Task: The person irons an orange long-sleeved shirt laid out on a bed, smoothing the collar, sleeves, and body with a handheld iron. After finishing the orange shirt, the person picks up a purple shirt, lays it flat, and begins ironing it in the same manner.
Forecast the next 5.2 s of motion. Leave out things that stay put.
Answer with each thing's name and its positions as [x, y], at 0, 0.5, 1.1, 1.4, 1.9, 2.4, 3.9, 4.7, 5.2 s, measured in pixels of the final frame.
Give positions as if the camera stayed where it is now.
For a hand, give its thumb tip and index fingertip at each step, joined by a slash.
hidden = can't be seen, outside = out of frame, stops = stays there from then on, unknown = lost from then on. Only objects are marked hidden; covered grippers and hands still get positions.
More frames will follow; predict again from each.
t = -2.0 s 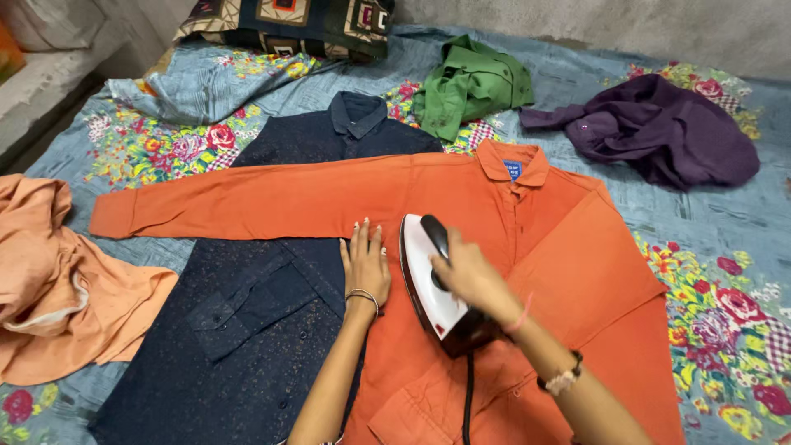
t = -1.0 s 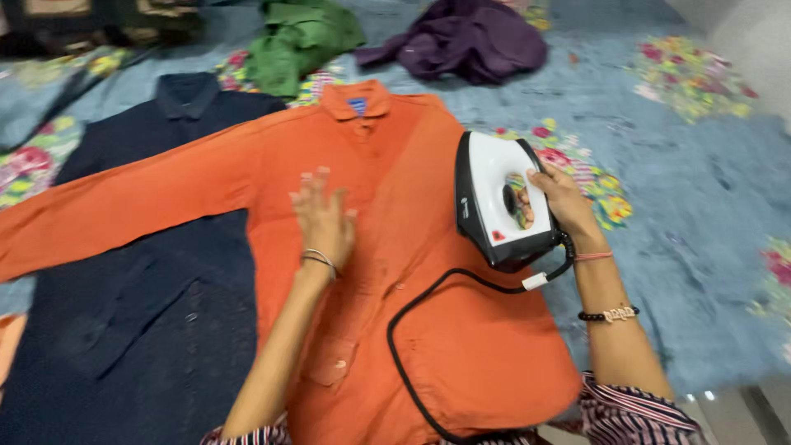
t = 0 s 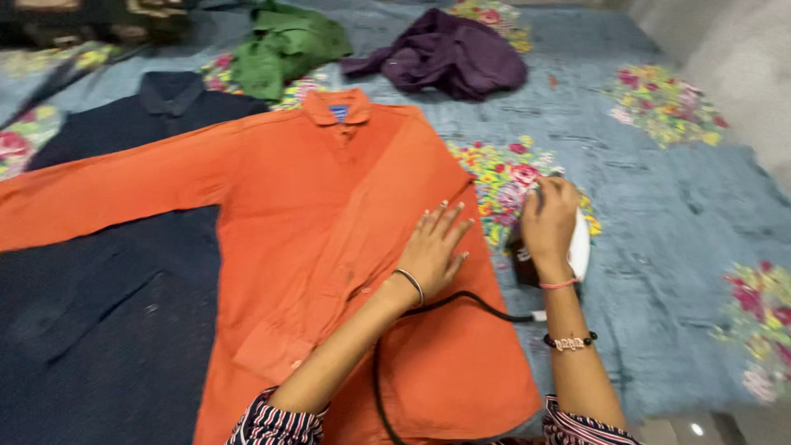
black and white iron: [550, 241] [556, 236] [556, 236] [556, 236] [556, 236] [556, 236] [556, 236] [551, 221] [557, 223]
orange long-sleeved shirt: [352, 260] [352, 260] [348, 231] [310, 230] [351, 243] [363, 246] stops
left hand: [465, 255]/[468, 220] [211, 217]/[206, 212] outside [97, 133]/[88, 128] [255, 225]/[232, 185] [240, 210]/[244, 197] [270, 202]/[269, 192] [556, 284]/[571, 247] [504, 286]/[499, 262]
right hand: [531, 198]/[537, 183] [266, 225]/[256, 202] [243, 235]/[233, 206] [235, 193]/[236, 171] [395, 196]/[399, 178] [468, 303]/[478, 306] [505, 305]/[532, 272] [580, 253]/[587, 238] [574, 233]/[585, 220]

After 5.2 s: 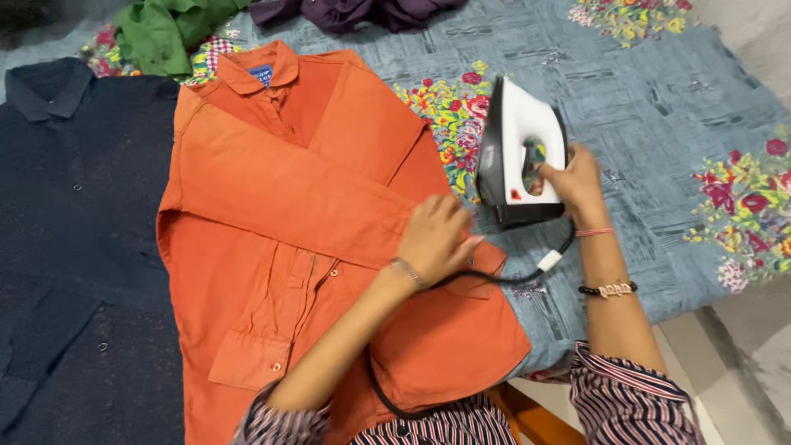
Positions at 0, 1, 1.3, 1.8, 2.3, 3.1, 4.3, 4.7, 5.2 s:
black and white iron: [522, 155] [350, 202] [315, 198] [253, 139] [307, 192] [385, 156] [396, 139] [315, 204] [336, 276]
left hand: [476, 244]/[467, 219] [321, 281]/[306, 282] [217, 189]/[212, 180] [214, 190]/[193, 175] [215, 187]/[188, 170] [326, 168]/[292, 138] [356, 220]/[329, 170] [333, 338]/[289, 271] [315, 383]/[257, 320]
right hand: [540, 168]/[549, 151] [344, 182]/[318, 155] [295, 182]/[277, 153] [224, 101]/[231, 88] [272, 163]/[277, 121] [357, 122]/[375, 87] [367, 103]/[375, 81] [289, 193]/[278, 155] [295, 277]/[271, 236]

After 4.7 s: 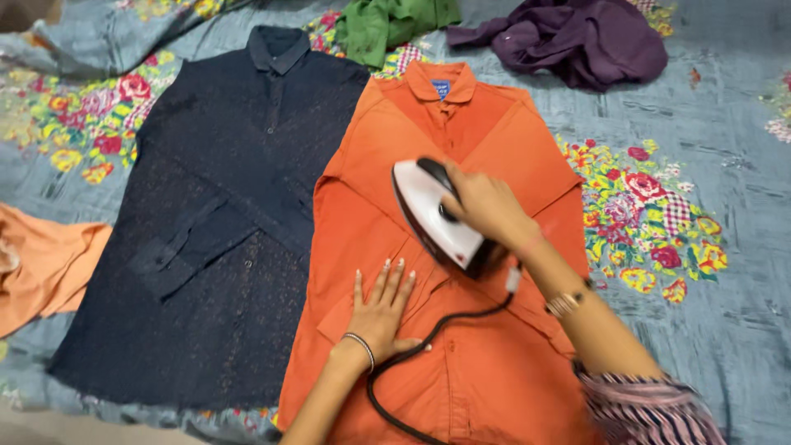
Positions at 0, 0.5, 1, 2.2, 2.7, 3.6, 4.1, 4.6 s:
black and white iron: [442, 216] [438, 291] [415, 302] [541, 389] [720, 317] [669, 261] [674, 256] [674, 256]
orange long-sleeved shirt: [445, 266] [445, 266] [445, 266] [445, 266] [445, 266] [445, 266] [449, 253] [454, 241]
left hand: [424, 347]/[412, 268] [394, 381]/[371, 299] [365, 417]/[331, 313] [455, 346]/[448, 286] [639, 399]/[688, 338] [545, 232]/[541, 182] [359, 133]/[348, 133] [361, 115]/[376, 98]
right hand: [447, 201]/[450, 164] [433, 279]/[426, 234] [413, 301]/[410, 250] [575, 399]/[581, 332] outside [677, 176]/[686, 161] [548, 142]/[562, 132] [531, 113]/[527, 113]

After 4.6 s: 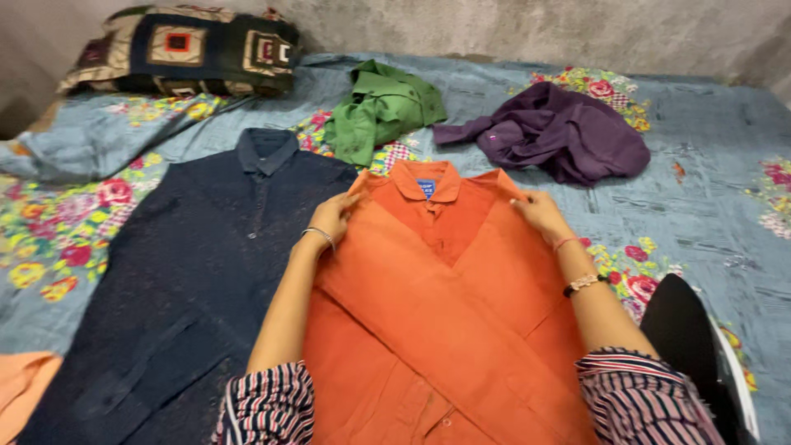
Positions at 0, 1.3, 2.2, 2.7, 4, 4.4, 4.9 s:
orange long-sleeved shirt: [442, 340] [295, 281] [258, 315] [256, 336] [252, 336] [266, 312] [295, 327]
left hand: [343, 211]/[357, 194] [167, 288]/[141, 270] [37, 444]/[25, 418] outside [213, 422]/[202, 417] [135, 235]/[142, 231] [163, 209]/[142, 209]
right hand: [510, 202]/[507, 201] [424, 271]/[428, 249] [410, 365]/[404, 346] [413, 437]/[402, 410] outside [328, 267]/[327, 249] [340, 214]/[348, 186]

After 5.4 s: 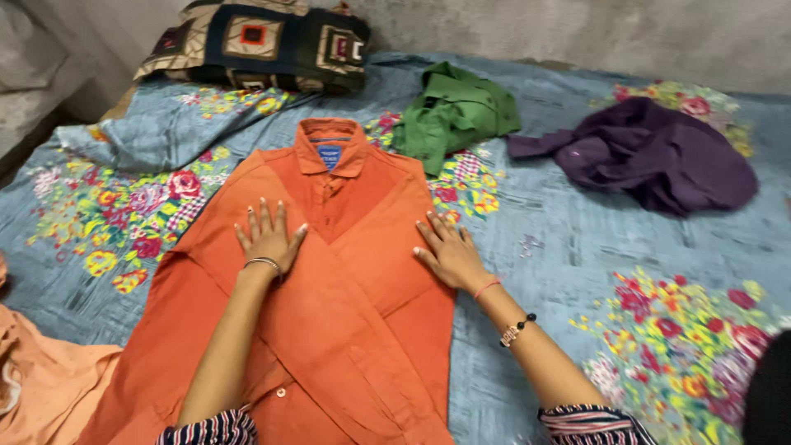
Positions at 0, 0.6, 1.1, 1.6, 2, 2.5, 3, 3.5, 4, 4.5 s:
purple shirt: [655, 155] [655, 155] [669, 156] [688, 215] [609, 375] [547, 386] outside outside outside [472, 370]
left hand: [306, 228]/[278, 200] [592, 222]/[624, 181] [636, 224]/[638, 177] [655, 209]/[608, 189] [558, 311]/[539, 297] [464, 354]/[466, 314] [507, 379]/[515, 336] [378, 342]/[372, 339] [401, 385]/[411, 367] [308, 290]/[291, 248]
right hand: [417, 252]/[421, 221] [616, 201]/[636, 162] [662, 173]/[699, 128] [686, 255]/[682, 214] outside/[571, 440] [634, 353]/[640, 335] outside/[615, 415] outside [553, 443]/[565, 377] [726, 378]/[762, 384]

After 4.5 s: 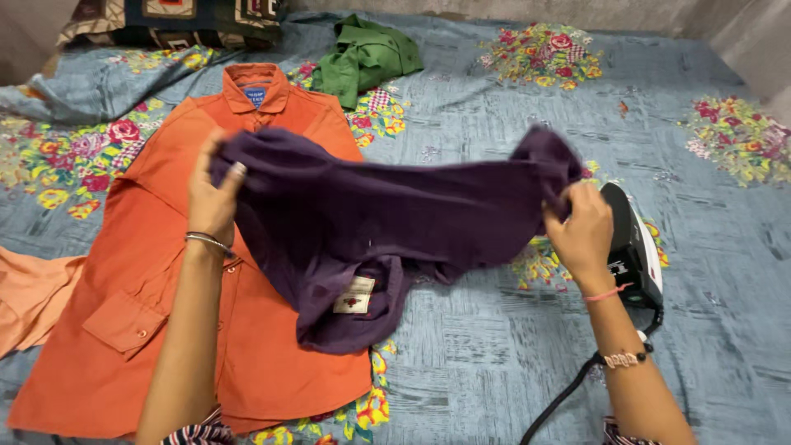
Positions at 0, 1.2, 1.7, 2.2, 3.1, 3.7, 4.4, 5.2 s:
purple shirt: [377, 222] [437, 291] [440, 287] [506, 243] [443, 199] [429, 216] [441, 218] [472, 220]
left hand: [245, 168]/[228, 138] [359, 188]/[362, 182] [357, 244]/[351, 255] [430, 171]/[413, 160] [325, 81]/[316, 44] [313, 187]/[319, 183] [379, 234]/[373, 218] [415, 200]/[424, 201]
right hand: [546, 204]/[564, 203] [500, 214]/[499, 218] [433, 207]/[420, 189] [615, 133]/[624, 119] [628, 124]/[674, 100] [489, 215]/[497, 218] [530, 255]/[525, 235] [578, 283]/[565, 268]

